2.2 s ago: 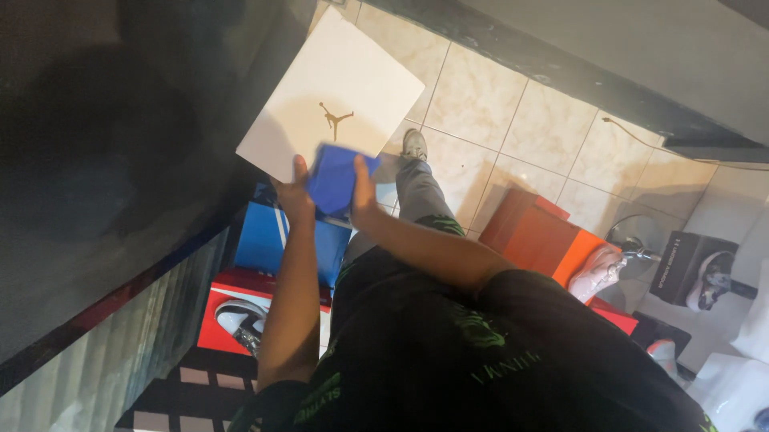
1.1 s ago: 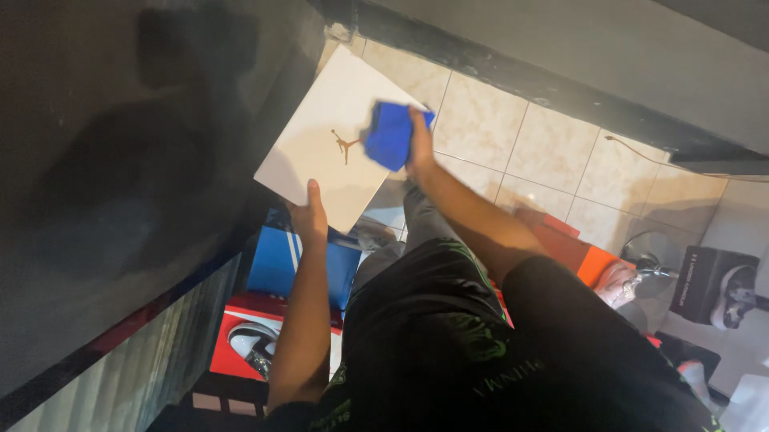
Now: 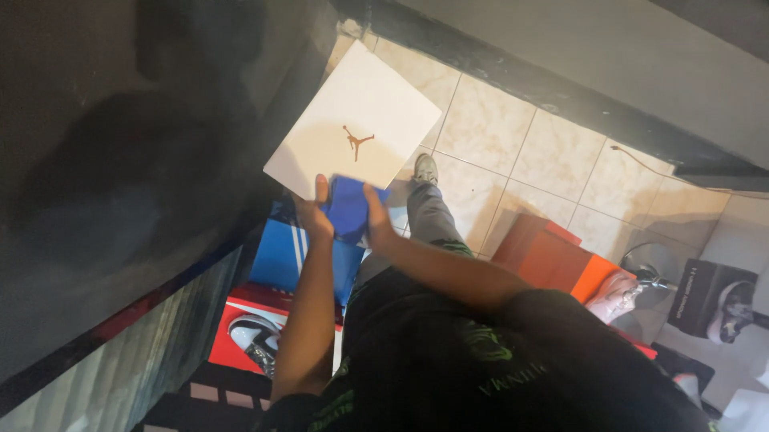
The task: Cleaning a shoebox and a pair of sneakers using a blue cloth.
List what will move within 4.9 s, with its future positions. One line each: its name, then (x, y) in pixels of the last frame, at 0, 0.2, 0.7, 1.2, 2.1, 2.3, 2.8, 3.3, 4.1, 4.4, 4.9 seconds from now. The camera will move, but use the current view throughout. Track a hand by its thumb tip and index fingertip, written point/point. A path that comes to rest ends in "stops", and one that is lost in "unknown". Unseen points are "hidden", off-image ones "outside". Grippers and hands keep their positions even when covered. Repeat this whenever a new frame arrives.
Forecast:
blue cloth: (351, 206) (361, 184) (373, 172) (387, 156) (407, 133) (380, 160) (355, 191) (374, 177) (380, 178) (360, 207) (400, 148)
right hand: (361, 178)/(362, 179) (379, 155)/(370, 165) (379, 133)/(385, 142) (401, 125)/(402, 130) (423, 100)/(411, 103) (399, 129)/(382, 134) (377, 153)/(345, 160) (402, 153)/(372, 144) (403, 156)/(381, 145) (371, 194)/(362, 188) (427, 124)/(396, 116)

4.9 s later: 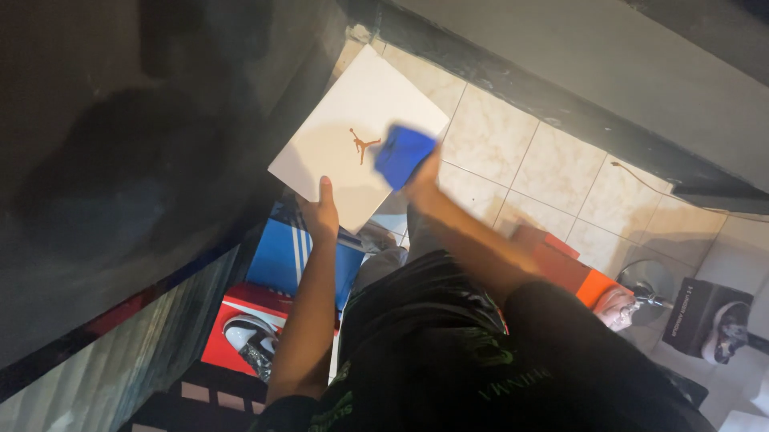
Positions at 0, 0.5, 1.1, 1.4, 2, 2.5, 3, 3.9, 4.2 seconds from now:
white Jordan shoebox: (358, 139) (355, 144) (357, 141) (351, 144) (352, 142) (347, 146) (352, 150) (394, 166) (405, 164)
blue cloth: (404, 156) (393, 169) (354, 219) (393, 171) (358, 209) (420, 129) (370, 210) (412, 185) (406, 200)
left hand: (333, 174)/(305, 189) (330, 178)/(302, 192) (330, 172)/(301, 187) (324, 177)/(297, 193) (326, 181)/(302, 189) (326, 180)/(300, 188) (324, 180)/(298, 192) (351, 196)/(330, 189) (421, 208)/(374, 198)
right hand: (431, 134)/(400, 124) (390, 142)/(379, 160) (393, 188)/(370, 178) (404, 153)/(391, 149) (395, 190)/(366, 185) (431, 111)/(409, 101) (381, 191)/(381, 188) (420, 182)/(404, 166) (410, 189)/(394, 181)

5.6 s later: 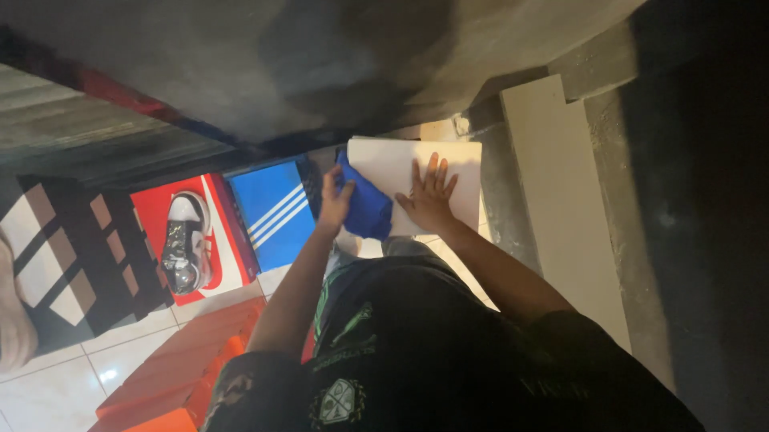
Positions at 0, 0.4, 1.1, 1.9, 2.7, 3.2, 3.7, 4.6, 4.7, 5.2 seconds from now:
blue cloth: (364, 202) (363, 170) (358, 182) (355, 198) (341, 233) (357, 172) (361, 198) (361, 178) (361, 172) (356, 223)
left hand: (349, 176)/(339, 166) (351, 132)/(347, 134) (343, 145)/(351, 149) (337, 161)/(349, 174) (340, 200)/(351, 200) (340, 141)/(344, 139) (339, 164)/(340, 161) (336, 140)/(339, 145) (334, 138)/(340, 144) (338, 187)/(340, 189)

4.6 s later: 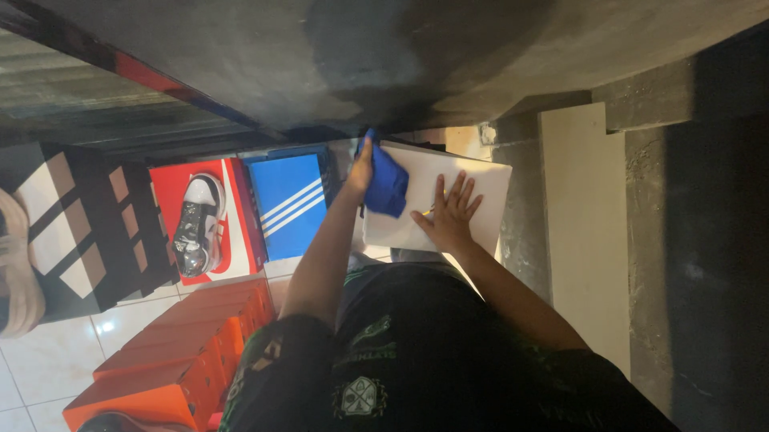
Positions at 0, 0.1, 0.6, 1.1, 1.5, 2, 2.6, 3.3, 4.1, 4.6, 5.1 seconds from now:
blue cloth: (384, 179) (385, 172) (372, 223) (371, 208) (380, 179) (371, 233) (378, 187) (378, 186) (373, 167) (368, 201) (359, 190)
left hand: (367, 137)/(369, 142) (366, 134)/(369, 142) (361, 185)/(361, 186) (369, 168)/(375, 172) (372, 140)/(376, 146) (364, 188)/(371, 195) (374, 144)/(386, 152) (374, 148)/(379, 160) (369, 119)/(371, 126) (367, 150)/(383, 166) (349, 154)/(370, 164)
right hand: (411, 214)/(441, 176) (411, 213)/(441, 175) (410, 213)/(441, 175) (409, 213)/(440, 176) (407, 212)/(439, 174) (407, 213)/(438, 174) (408, 211)/(438, 173) outside (546, 427)/outside (531, 421)/(536, 431) (428, 209)/(441, 178)

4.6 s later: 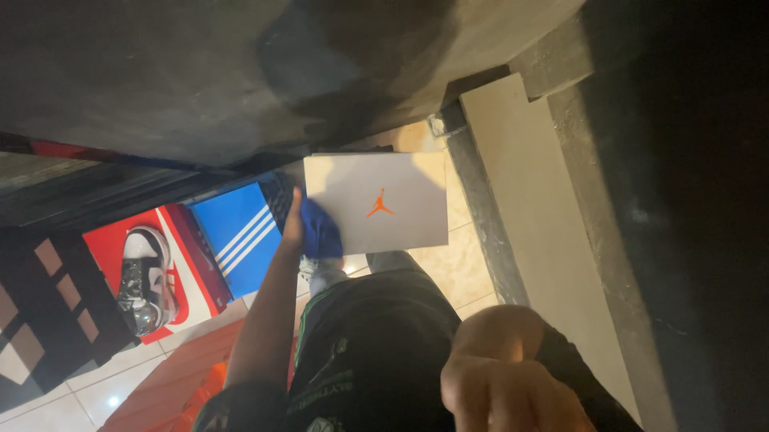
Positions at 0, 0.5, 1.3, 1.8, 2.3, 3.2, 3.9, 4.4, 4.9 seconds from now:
blue cloth: (318, 229) (312, 218) (333, 180) (357, 178) (396, 178) (416, 171) (375, 177) (339, 180) (410, 170)
left hand: (300, 181)/(325, 190) (290, 187)/(315, 190) (361, 139)/(353, 152) (405, 149)/(394, 150) (434, 145)/(413, 153) (448, 140)/(427, 147) (397, 145)/(391, 150) (363, 144)/(345, 149) (433, 136)/(418, 143)
right hand: (525, 400)/(533, 409) (372, 223)/(375, 190) (393, 217)/(410, 182) (391, 216)/(407, 182) (388, 220)/(404, 191) (392, 219)/(407, 190) (392, 216)/(407, 183) (394, 214)/(410, 180) (389, 212)/(404, 183)

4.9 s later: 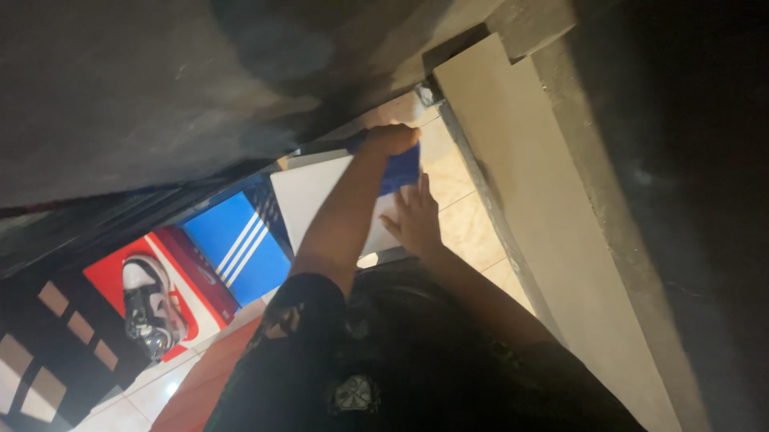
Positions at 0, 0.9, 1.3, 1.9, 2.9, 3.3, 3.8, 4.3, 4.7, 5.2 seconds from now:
white Jordan shoebox: (351, 205) (351, 205) (351, 205) (351, 205) (351, 205) (351, 205) (375, 191) (375, 228) (344, 188) (318, 183)
blue cloth: (400, 167) (398, 172) (347, 184) (351, 196) (380, 161) (411, 167) (429, 196) (470, 171) (412, 111) (293, 114)
left hand: (419, 129)/(406, 138) (414, 135)/(399, 148) (375, 162)/(364, 146) (362, 204)/(359, 181) (313, 212)/(303, 196) (310, 211)/(301, 191) (308, 210)/(300, 193) (275, 162)/(275, 160) (252, 111)/(257, 114) (242, 105)/(252, 97)
right hand: (380, 215)/(392, 184) (378, 222)/(390, 189) (378, 216)/(392, 181) (385, 211)/(387, 180) (358, 176)/(368, 144) (395, 181)/(405, 150) (443, 174)/(443, 178) (448, 177)/(457, 152) (405, 124)/(428, 100) (296, 132)/(276, 107)

